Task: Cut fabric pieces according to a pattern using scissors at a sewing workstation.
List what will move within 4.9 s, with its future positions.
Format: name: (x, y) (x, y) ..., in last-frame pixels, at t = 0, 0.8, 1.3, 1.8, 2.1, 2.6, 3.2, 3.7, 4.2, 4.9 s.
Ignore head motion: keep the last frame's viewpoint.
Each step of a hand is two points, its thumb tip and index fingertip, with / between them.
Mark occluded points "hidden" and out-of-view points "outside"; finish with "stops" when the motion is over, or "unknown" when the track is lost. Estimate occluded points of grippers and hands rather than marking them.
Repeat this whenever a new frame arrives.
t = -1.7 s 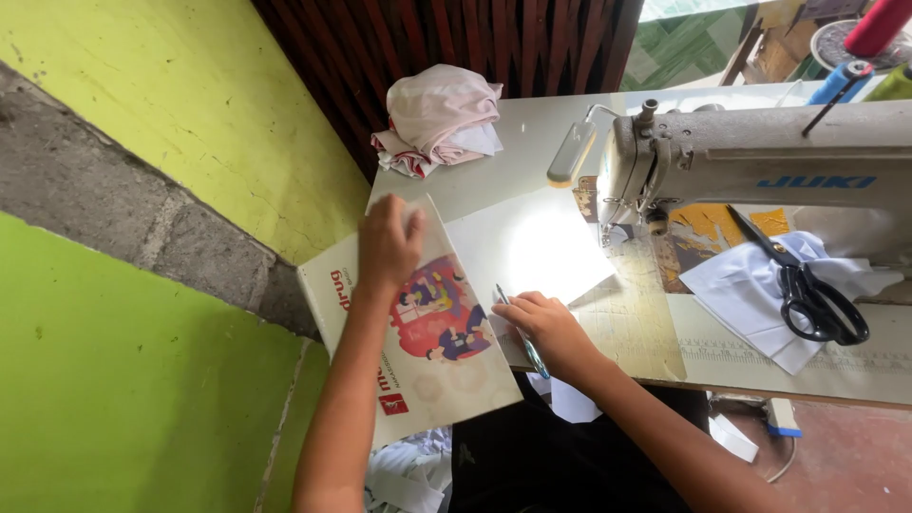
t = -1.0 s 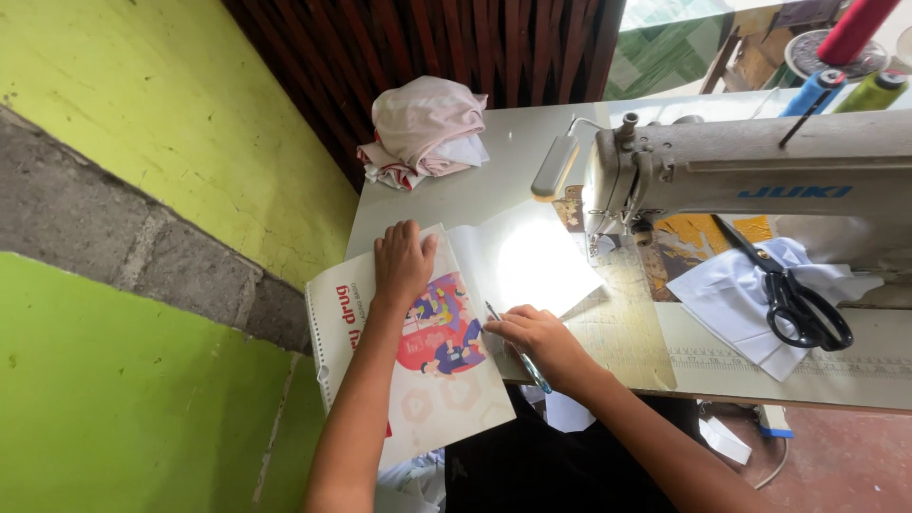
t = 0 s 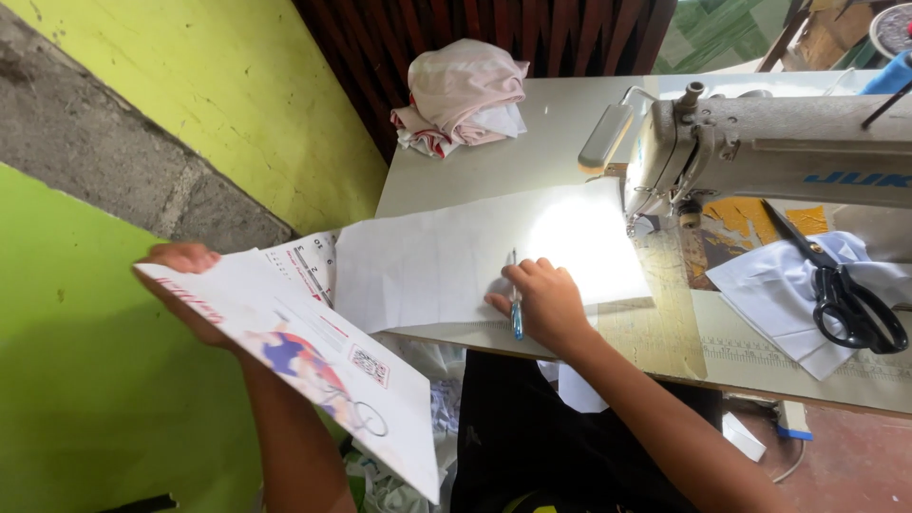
Mercury Drug spiral calendar: (302, 349) (204, 384) (418, 326) (419, 332) (414, 334) stops
blue ballpoint pen: (516, 296) (475, 330) (501, 325) (509, 320) (509, 321) (509, 304) (513, 304) (520, 304) (538, 292) (485, 229)
white marked pattern sheet: (487, 259) (442, 302) (511, 276) (510, 265) (501, 252) stops
left hand: (161, 280)/(193, 272) (132, 229)/(163, 222) (440, 222)/(424, 221) (444, 233)/(444, 233) (457, 280)/(445, 241) (458, 270)/(444, 232) (455, 272)/(441, 233) (463, 288)/(440, 234) (463, 287)/(451, 249) (482, 328)/(451, 250)
right hand: (485, 299)/(504, 282) (458, 349)/(459, 312) (489, 322)/(477, 317) (482, 338)/(487, 296) (483, 342)/(486, 297) (487, 328)/(485, 282) (496, 319)/(489, 282) (511, 309)/(494, 287) (512, 278)/(500, 266) (465, 230)/(463, 225)

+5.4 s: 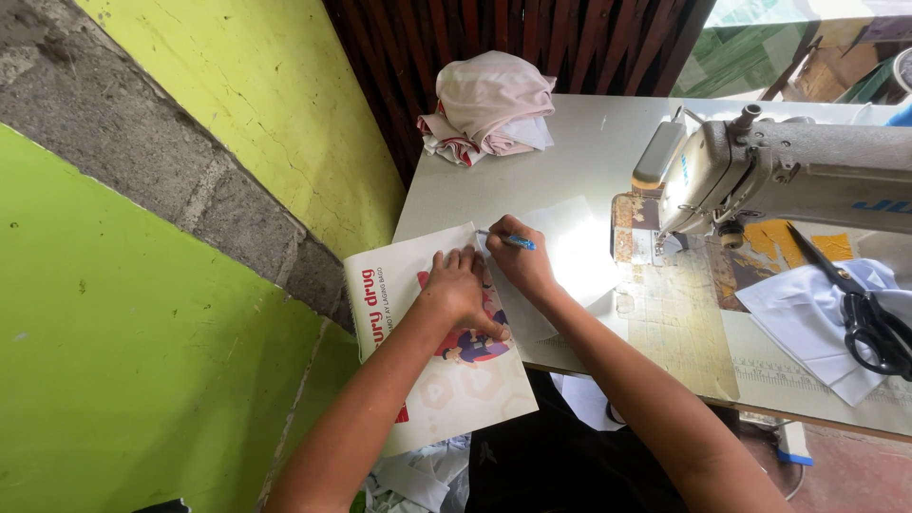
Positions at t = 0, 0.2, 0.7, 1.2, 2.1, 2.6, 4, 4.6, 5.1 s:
Mercury Drug spiral calendar: (439, 336) (439, 336) (437, 332) (439, 332) (434, 336) (431, 334) (433, 349) (412, 364) (401, 374)
blue ballpoint pen: (507, 238) (505, 239) (510, 262) (539, 335) (550, 321) (552, 320) (563, 330) (582, 288) (520, 286)
white marked pattern sheet: (559, 259) (559, 259) (559, 259) (559, 259) (550, 260) (540, 258) (514, 278) (581, 228) (524, 278)
left hand: (513, 336)/(480, 259) (514, 338)/(481, 259) (513, 333)/(482, 256) (514, 332)/(482, 255) (456, 245)/(459, 218) (441, 230)/(431, 222) (399, 227)/(400, 221) (312, 250)/(309, 245) (299, 253)/(297, 247)
right hand: (494, 238)/(490, 233) (491, 239)/(488, 232) (495, 264)/(494, 261) (526, 340)/(524, 340) (536, 329)/(524, 293) (538, 327)/(525, 290) (551, 327)/(547, 303) (570, 299)/(564, 272) (504, 296)/(508, 272)

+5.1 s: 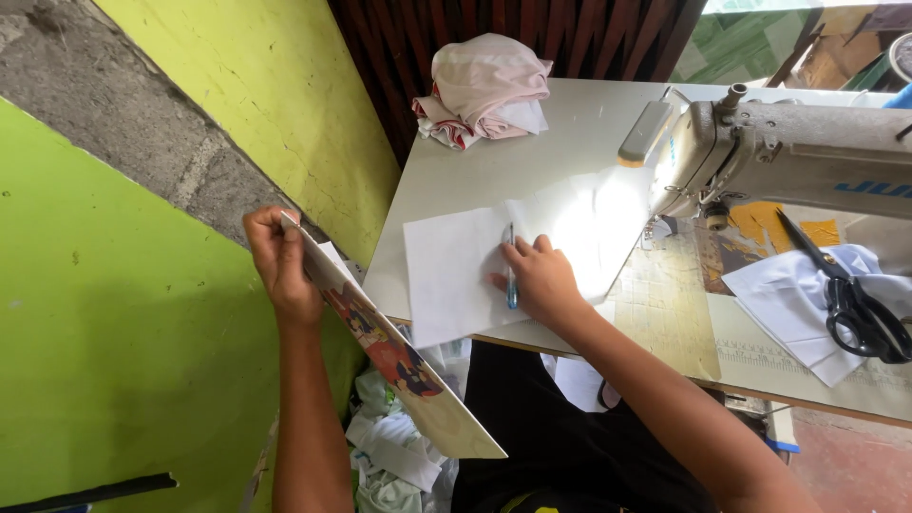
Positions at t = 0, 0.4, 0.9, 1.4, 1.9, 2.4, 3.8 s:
Mercury Drug spiral calendar: (389, 349) (438, 308) (432, 320) (432, 321) (435, 317) stops
blue ballpoint pen: (512, 268) (527, 273) (527, 273) (531, 269) stops
white marked pattern sheet: (516, 259) (553, 236) (558, 227) stops
left hand: (289, 227)/(287, 221) (449, 201)/(442, 190) (464, 228)/(462, 220) (486, 279)/(464, 234) (488, 269)/(466, 227) (489, 268)/(466, 227) (495, 288)/(465, 227)
right hand: (495, 278)/(501, 254) (506, 285)/(508, 252) (512, 281)/(511, 250) stops

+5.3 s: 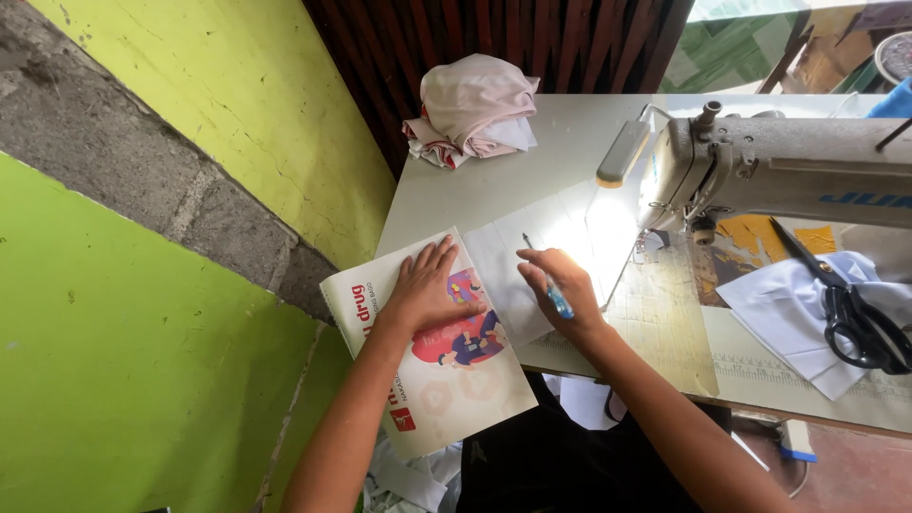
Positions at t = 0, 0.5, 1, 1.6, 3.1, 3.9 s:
blue ballpoint pen: (547, 278) (501, 240) (501, 243) (490, 253) (494, 243) (507, 280)
right hand: (520, 266)/(517, 254) (484, 238)/(481, 235) (484, 240)/(480, 238) (480, 259)/(471, 233) (477, 239)/(473, 236) (487, 277)/(490, 277)

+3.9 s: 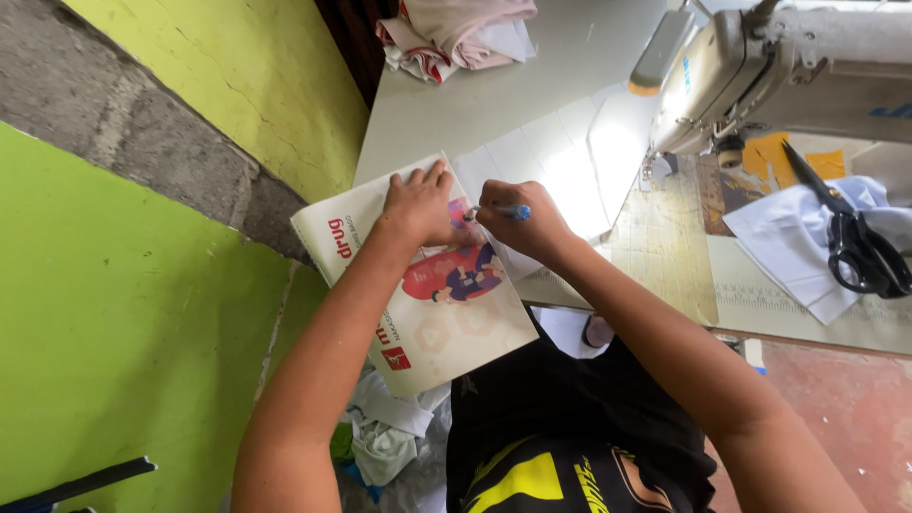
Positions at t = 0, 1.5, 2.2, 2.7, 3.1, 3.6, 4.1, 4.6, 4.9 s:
blue ballpoint pen: (502, 211) (552, 267) (565, 253) (494, 182) (485, 185) (522, 245) (615, 255) (542, 253) (558, 236)
white marked pattern sheet: (549, 171) (549, 171) (549, 171) (549, 171) (549, 171) (549, 171) (549, 171) (540, 186) (523, 178)
left hand: (484, 239)/(447, 178) (505, 274)/(464, 199) (504, 279)/(462, 200) (504, 275)/(461, 201) (501, 275)/(461, 199) (505, 276)/(459, 200) (504, 275)/(462, 200) (417, 219)/(378, 171) (378, 231)/(330, 208)
right hand: (480, 209)/(483, 209) (537, 273)/(521, 242) (532, 238)/(523, 225) (475, 178)/(470, 174) (465, 180)/(465, 175) (492, 247)/(496, 243) (575, 236)/(558, 217) (528, 264)/(520, 228) (555, 256)/(537, 214)

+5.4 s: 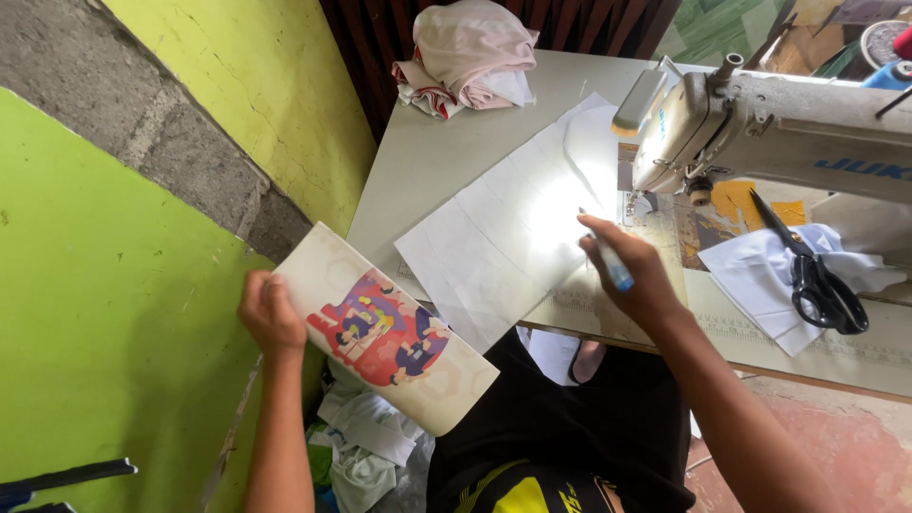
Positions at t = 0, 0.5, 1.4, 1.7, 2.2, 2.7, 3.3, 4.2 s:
Mercury Drug spiral calendar: (378, 331) (364, 399) (401, 422) (405, 436) (407, 388) (417, 388) (392, 387) (330, 511)
blue ballpoint pen: (604, 251) (679, 267) (677, 294) stops
left hand: (277, 279)/(287, 288) (219, 366)/(230, 371) (260, 386)/(265, 393) (257, 383)/(267, 391) (269, 353)/(279, 362) (277, 346)/(285, 356) (295, 415)/(289, 393) (248, 407)/(244, 396)
right hand: (581, 244)/(572, 224) (670, 282)/(705, 315) (475, 463)/(463, 423) (454, 454)/(456, 444) (524, 333)/(512, 327) (451, 408)/(436, 312) (425, 365)/(428, 359) outside/(336, 476)

